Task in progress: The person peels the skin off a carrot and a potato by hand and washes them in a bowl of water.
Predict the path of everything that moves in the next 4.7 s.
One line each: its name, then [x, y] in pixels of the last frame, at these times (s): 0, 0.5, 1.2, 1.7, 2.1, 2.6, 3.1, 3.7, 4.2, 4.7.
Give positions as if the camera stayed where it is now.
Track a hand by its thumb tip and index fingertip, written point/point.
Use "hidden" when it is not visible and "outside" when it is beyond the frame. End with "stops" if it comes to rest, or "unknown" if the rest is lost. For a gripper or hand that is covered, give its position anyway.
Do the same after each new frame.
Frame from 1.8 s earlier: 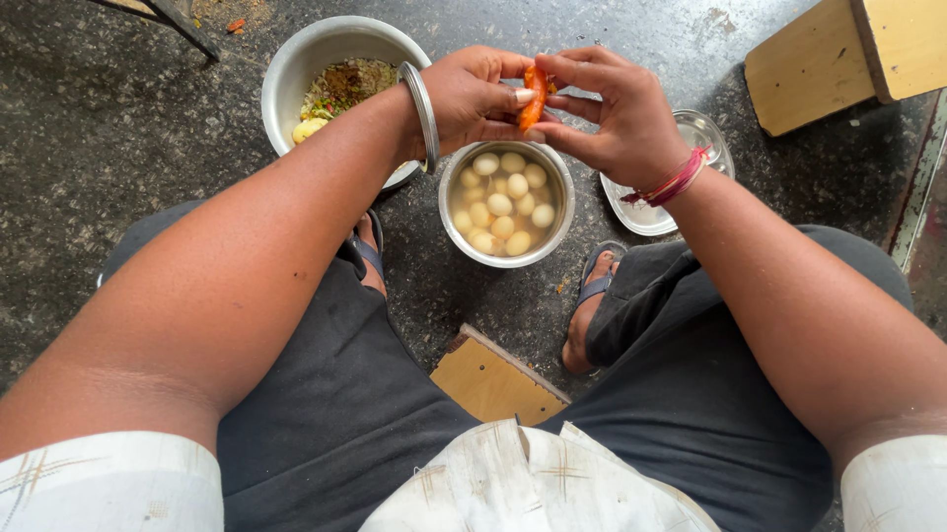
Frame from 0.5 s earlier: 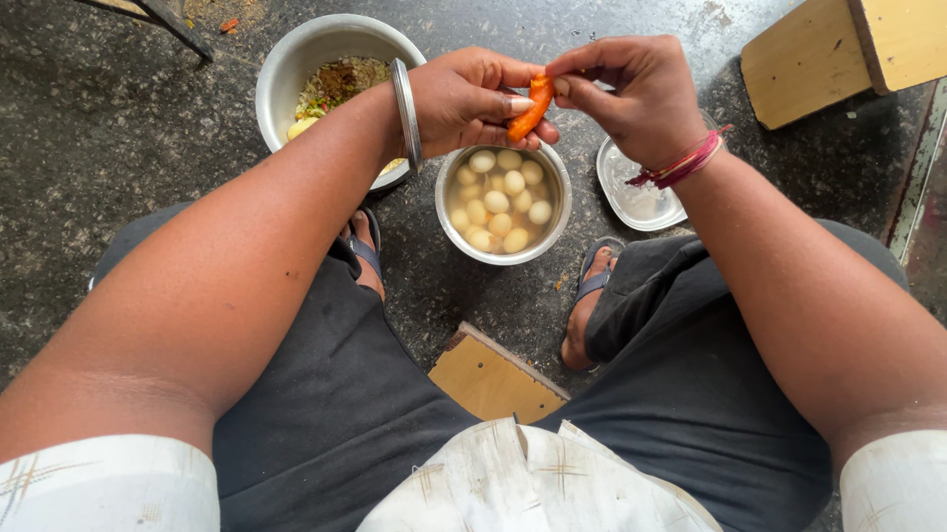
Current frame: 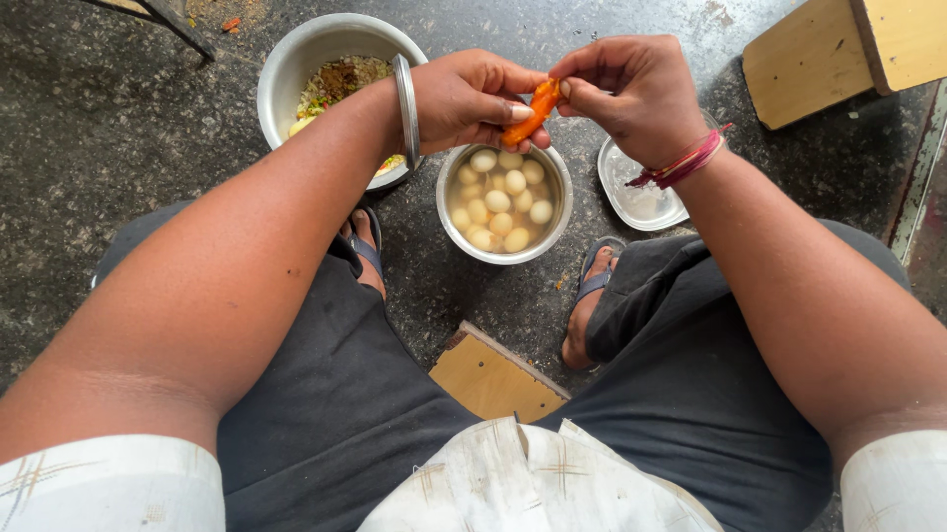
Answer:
short orange carrot: [534, 112] [528, 116] [524, 104] [526, 90] [532, 91] [528, 96] [523, 92] [529, 91] [528, 110] [526, 109]
left hand: [530, 111]/[564, 105] [520, 128]/[556, 112] [520, 130]/[513, 93] [528, 95]/[537, 102] [526, 105]/[530, 91] [528, 113]/[529, 100] [527, 95]/[535, 88] [528, 83]/[539, 77] [527, 100]/[542, 95] [527, 100]/[542, 93]
right hand: [564, 85]/[553, 76] [561, 89]/[554, 85] [552, 93]/[547, 85] [544, 98]/[542, 68] [557, 83]/[559, 84] [548, 100]/[548, 91] [573, 91]/[567, 94] [528, 129]/[530, 53] [556, 85]/[547, 72] [552, 84]/[544, 73]

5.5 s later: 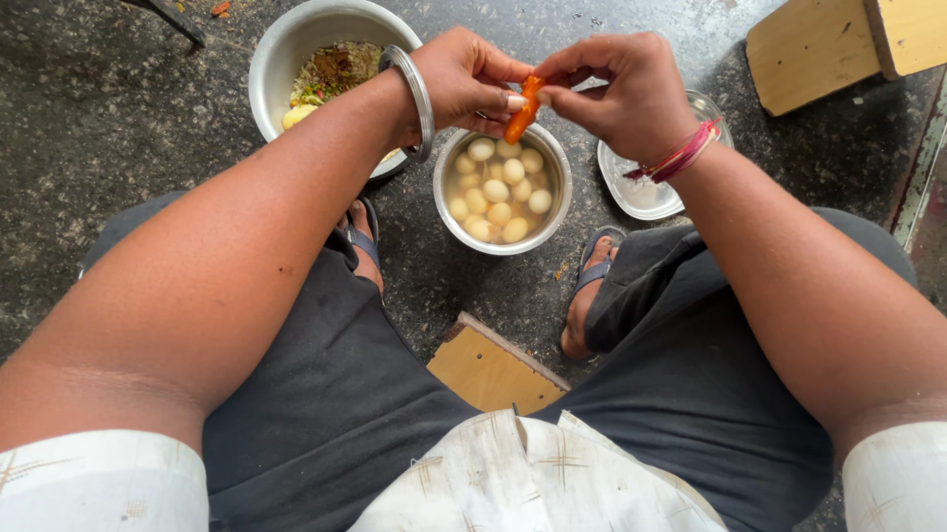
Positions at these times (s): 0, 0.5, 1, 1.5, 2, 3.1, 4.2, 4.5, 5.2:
short orange carrot: [524, 108] [530, 106] [528, 84] [533, 89] [529, 88] [529, 86] [531, 92] [533, 91] [531, 100]
left hand: [525, 103]/[544, 88] [527, 105]/[549, 89] [525, 86]/[553, 67] [521, 94]/[562, 73] [517, 95]/[555, 70] [518, 101]/[554, 69] [521, 102]/[563, 68] [523, 102]/[565, 66] [514, 114]/[561, 79]
right hand: [547, 89]/[541, 72] [554, 72]/[544, 66] [533, 119]/[531, 47] [550, 74]/[544, 45] [539, 102]/[537, 52] [532, 120]/[529, 46] [548, 87]/[538, 47] [545, 97]/[538, 47] [559, 80]/[551, 54]

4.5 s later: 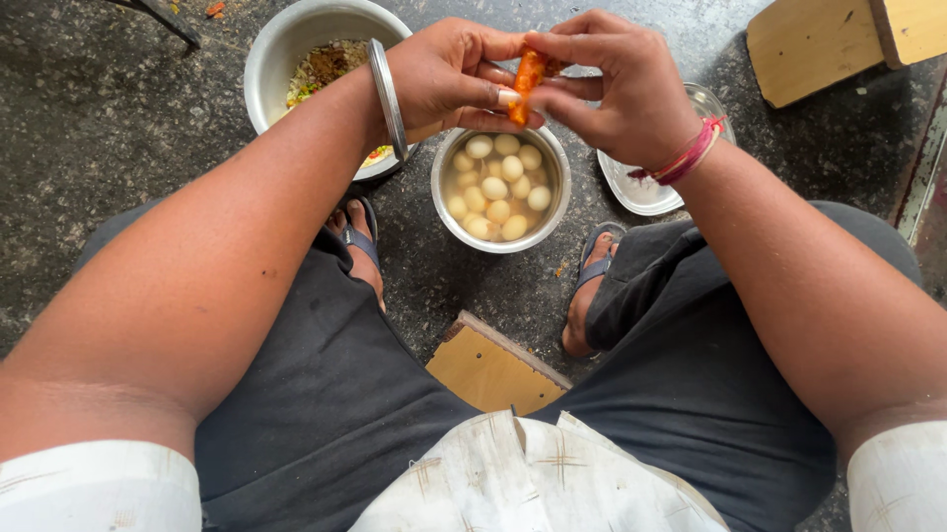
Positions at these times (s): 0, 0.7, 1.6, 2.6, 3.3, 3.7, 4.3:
short orange carrot: [525, 87] [524, 96] [525, 102] [521, 99] [519, 95] [517, 94] [509, 77]
left hand: [515, 99]/[558, 61] [506, 111]/[554, 75] [519, 118]/[554, 89] [525, 109]/[558, 82] [520, 122]/[539, 87] [516, 121]/[531, 78] [514, 92]/[523, 71]
right hand: [537, 93]/[529, 43] [552, 76]/[542, 50] [545, 80]/[539, 60] [547, 66]/[540, 56] [548, 78]/[545, 69] [543, 82]/[543, 68] [558, 61]/[568, 57]

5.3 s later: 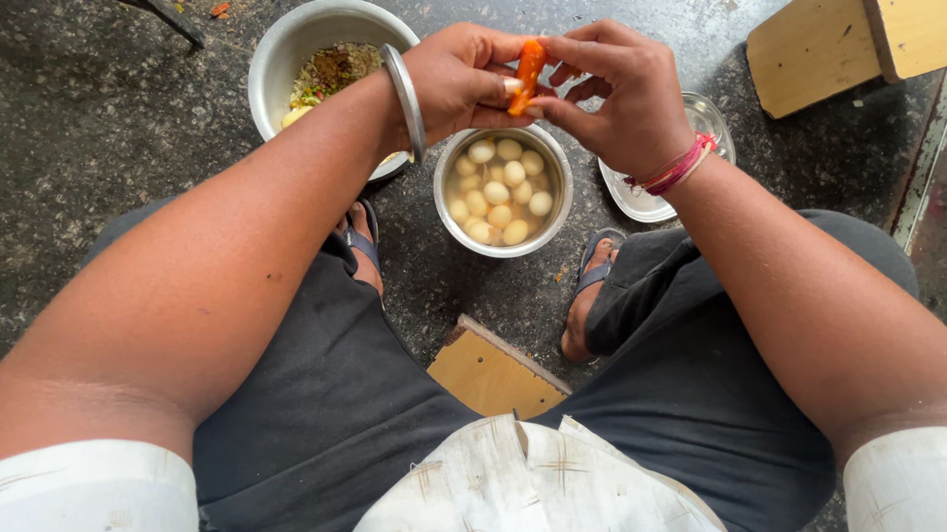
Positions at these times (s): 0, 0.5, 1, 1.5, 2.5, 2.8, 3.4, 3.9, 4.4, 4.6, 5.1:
short orange carrot: [527, 77] [529, 89] [523, 82] [525, 85] [526, 96] [528, 94] [524, 108] [519, 104] [520, 103] [519, 107] [493, 112]
left hand: [523, 89]/[560, 62] [516, 100]/[559, 83] [504, 87]/[559, 69] [506, 90]/[557, 71] [520, 98]/[553, 76] [523, 98]/[552, 84] [527, 113]/[546, 111] [515, 115]/[544, 107] [507, 114]/[552, 96] [505, 119]/[548, 102] [477, 117]/[511, 91]
right hand: [535, 105]/[541, 45] [557, 74]/[553, 61] [535, 105]/[532, 45] [531, 114]/[527, 46] [548, 80]/[541, 56] [554, 69]/[546, 55] [541, 85]/[540, 72] [544, 88]/[538, 73] [543, 81]/[539, 68] [542, 82]/[536, 73] [569, 89]/[561, 104]

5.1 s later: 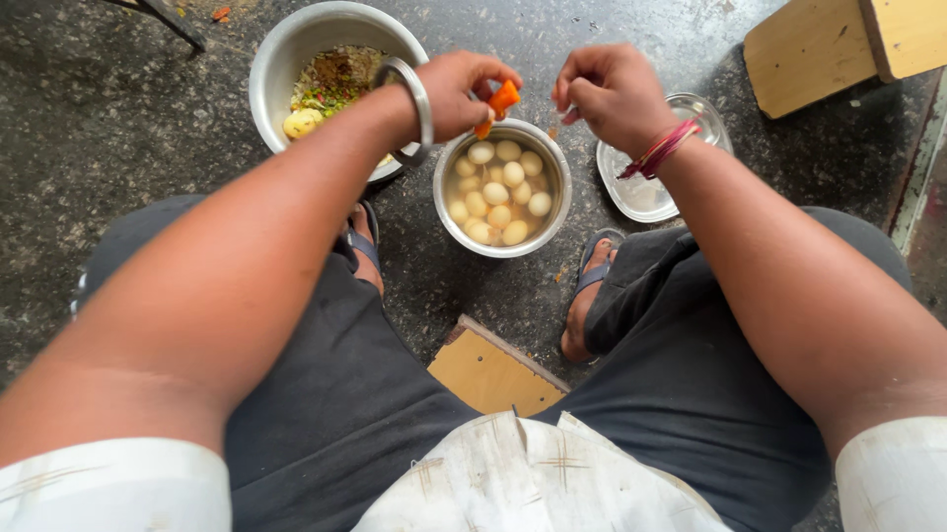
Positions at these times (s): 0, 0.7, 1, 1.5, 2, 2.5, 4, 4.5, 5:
short orange carrot: [497, 106] [498, 150] [492, 146] [481, 141] [474, 149] [482, 147] [421, 46] [330, 106] [330, 106]
left hand: [481, 112]/[515, 86] [490, 171]/[479, 166] [489, 184]/[486, 172] [490, 158]/[481, 169] [489, 191]/[487, 164] [497, 172]/[499, 167] [495, 182]/[498, 184] [506, 137]/[510, 138] [532, 102]/[517, 96]
right hand: [575, 85]/[566, 99] [519, 185]/[519, 181] [506, 179]/[510, 185] [491, 180]/[488, 175] [507, 175]/[503, 171] [513, 171]/[511, 170] [479, 79]/[472, 95] [539, 145]/[544, 151] [515, 167]/[515, 176]

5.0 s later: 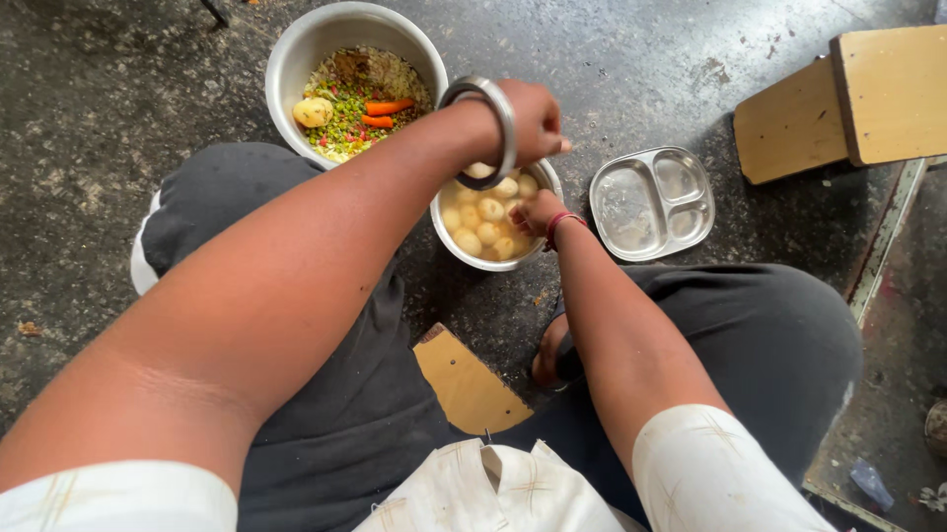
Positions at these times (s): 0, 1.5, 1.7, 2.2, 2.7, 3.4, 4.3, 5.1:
brown unpeeled potato: hidden hidden hidden hidden hidden [571, 199] [537, 174] hidden
left hand: [568, 151]/[550, 143] [500, 182]/[486, 162] [501, 179]/[487, 159] [504, 180]/[489, 159] [518, 184]/[502, 158] [551, 201]/[550, 177] [524, 196]/[518, 161] [505, 204]/[489, 169]
right hand: [513, 206]/[511, 214] [506, 237]/[513, 206] [510, 232]/[522, 215] [528, 255]/[530, 252] [518, 262]/[520, 248] [569, 184]/[575, 190] [565, 228]/[553, 189] [550, 280]/[533, 222]

